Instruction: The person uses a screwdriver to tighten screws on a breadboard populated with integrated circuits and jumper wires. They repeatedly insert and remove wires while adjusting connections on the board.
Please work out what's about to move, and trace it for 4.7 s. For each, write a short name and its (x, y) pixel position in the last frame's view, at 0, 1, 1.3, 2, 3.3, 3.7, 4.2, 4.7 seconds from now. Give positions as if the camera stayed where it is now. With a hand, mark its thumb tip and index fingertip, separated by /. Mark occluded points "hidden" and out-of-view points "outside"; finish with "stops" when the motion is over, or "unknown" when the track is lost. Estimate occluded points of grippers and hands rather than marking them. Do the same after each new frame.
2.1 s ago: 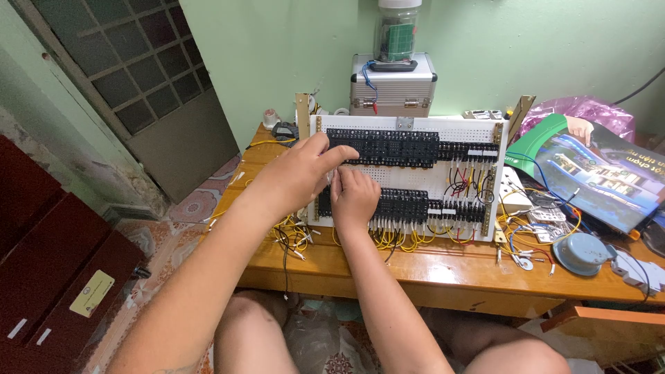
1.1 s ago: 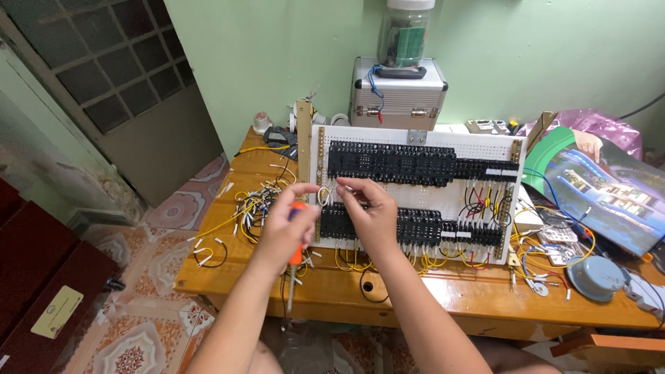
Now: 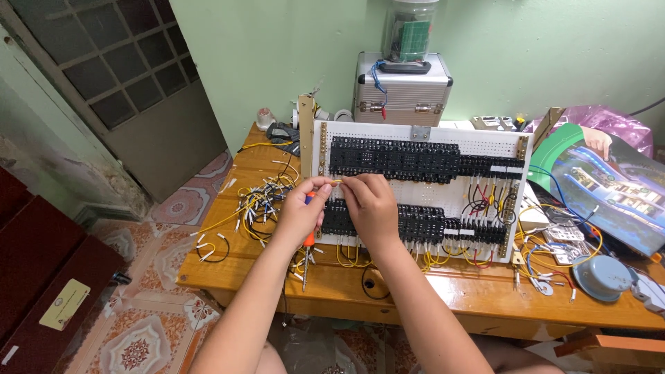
orange and blue screwdriver: (309, 239) (293, 256) (276, 259) (290, 263) (286, 268) (283, 268) (284, 268) (292, 267)
left hand: (328, 187)/(334, 184) (301, 209)/(297, 191) (284, 216)/(279, 195) (299, 232)/(293, 208) (298, 233)/(295, 213) (295, 235)/(293, 213) (297, 235)/(294, 215) (296, 242)/(297, 215)
right hand: (345, 183)/(344, 181) (338, 186)/(334, 181) (327, 192)/(332, 181) (336, 194)/(339, 187) (340, 196)/(339, 185) (342, 195)/(343, 187) (340, 196)/(342, 189) (330, 199)/(339, 194)

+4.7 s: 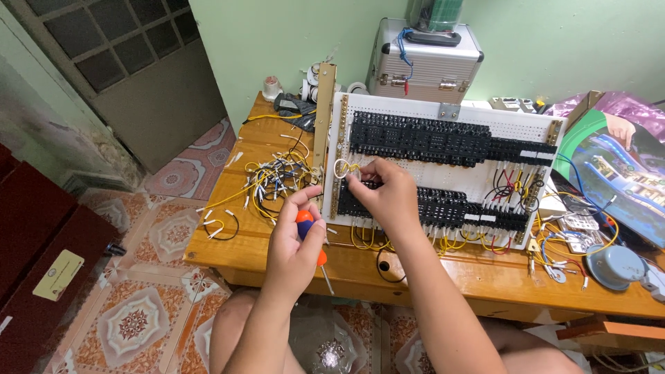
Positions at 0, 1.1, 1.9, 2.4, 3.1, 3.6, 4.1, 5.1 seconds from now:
orange and blue screwdriver: (317, 250) (330, 215) (355, 219) (344, 213) (357, 211) (356, 206) (358, 209) (364, 213)
left hand: (321, 224)/(321, 195) (318, 219)/(307, 201) (364, 232)/(352, 216) (350, 225)/(338, 230) (367, 235)/(360, 221) (366, 237)/(359, 213) (349, 245)/(354, 218) (358, 251)/(368, 236)

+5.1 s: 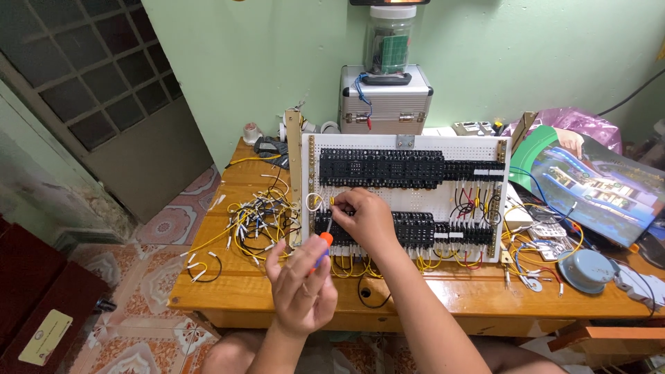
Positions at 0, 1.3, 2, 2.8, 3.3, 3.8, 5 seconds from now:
left hand: (325, 277)/(328, 261) (330, 272)/(327, 264) (324, 274)/(330, 267) (321, 271)/(323, 263) (327, 273)/(327, 272) (334, 264)/(325, 262) (333, 273)/(325, 272)

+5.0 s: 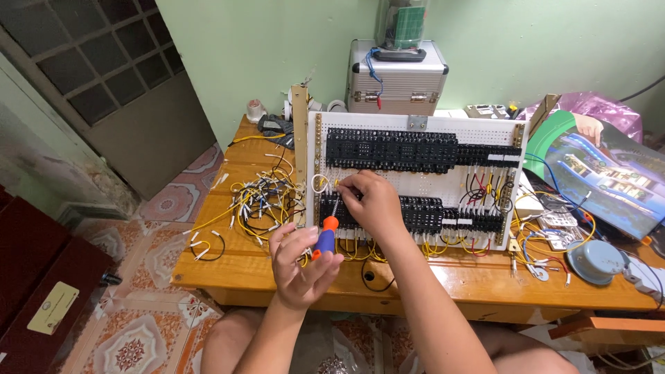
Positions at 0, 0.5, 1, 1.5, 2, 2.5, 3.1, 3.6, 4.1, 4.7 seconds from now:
orange and blue screwdriver: (329, 224) (330, 224) (332, 223) (333, 223) (333, 223) (311, 226) (334, 181) (353, 174) (351, 179) (339, 196)
left hand: (338, 256)/(330, 255) (338, 257)/(333, 252) (335, 262)/(339, 254) (344, 260)/(340, 255) (335, 257)/(341, 253) (297, 244)/(268, 238) (334, 192)/(328, 191) (352, 180)/(359, 158) (358, 182)/(352, 167) (348, 207)/(332, 194)
right hand: (339, 188)/(341, 189) (346, 191)/(341, 189) (334, 189)/(341, 189) (335, 190)/(340, 189) (335, 190)/(342, 189) (346, 190)/(345, 187) (351, 197)/(351, 191) (358, 198)/(355, 194) (348, 209)/(353, 195) (338, 231)/(348, 192)

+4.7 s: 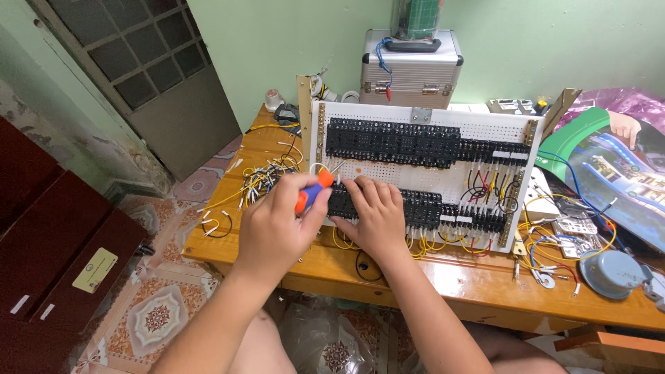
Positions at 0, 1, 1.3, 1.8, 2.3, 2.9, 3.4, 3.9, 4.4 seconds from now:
orange and blue screwdriver: (321, 183) (329, 208) (329, 207) (330, 208) (297, 203) (222, 228) (215, 210) (250, 172) (256, 185)
left hand: (329, 194)/(315, 181) (334, 223)/(328, 210) (333, 221)/(329, 183) (342, 225)/(325, 194) (280, 208)/(273, 178) (267, 206)/(276, 206) (267, 193)/(265, 191) (265, 164)/(262, 161) (270, 179)/(265, 184)

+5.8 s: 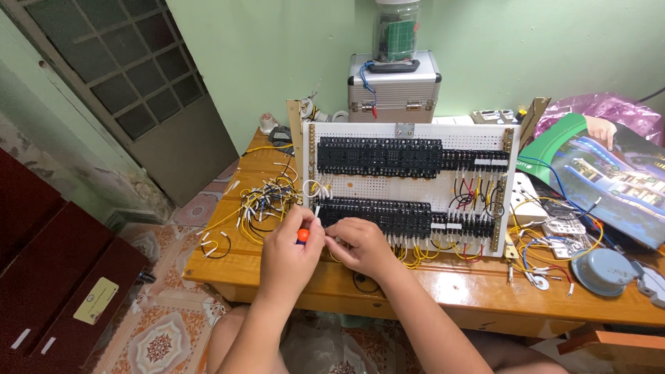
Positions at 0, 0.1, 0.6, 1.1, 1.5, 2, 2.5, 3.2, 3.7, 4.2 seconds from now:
orange and blue screwdriver: (302, 236) (294, 234) (238, 235) (306, 236) (312, 231) (313, 230) (283, 241) (253, 242) (259, 235) (247, 212)
short black jumper wire: (321, 224) (328, 230) (333, 212) (338, 224) (336, 208) (345, 192) (338, 185) (342, 190) stops
left hand: (314, 222)/(313, 227) (309, 220)/(309, 224) (255, 232)/(253, 233) (329, 225)/(332, 225) (333, 218)/(335, 226) (330, 225)/(332, 237) (301, 228)/(303, 201) (263, 221)/(267, 193) (262, 223)/(263, 188) (254, 210)/(245, 193)
right hand: (323, 236)/(324, 238) (327, 232)/(326, 238) (353, 211)/(344, 220) (335, 231)/(338, 242) (334, 224)/(338, 237) (349, 178)/(344, 173) (331, 180)/(335, 181) (330, 183)/(334, 190) stops

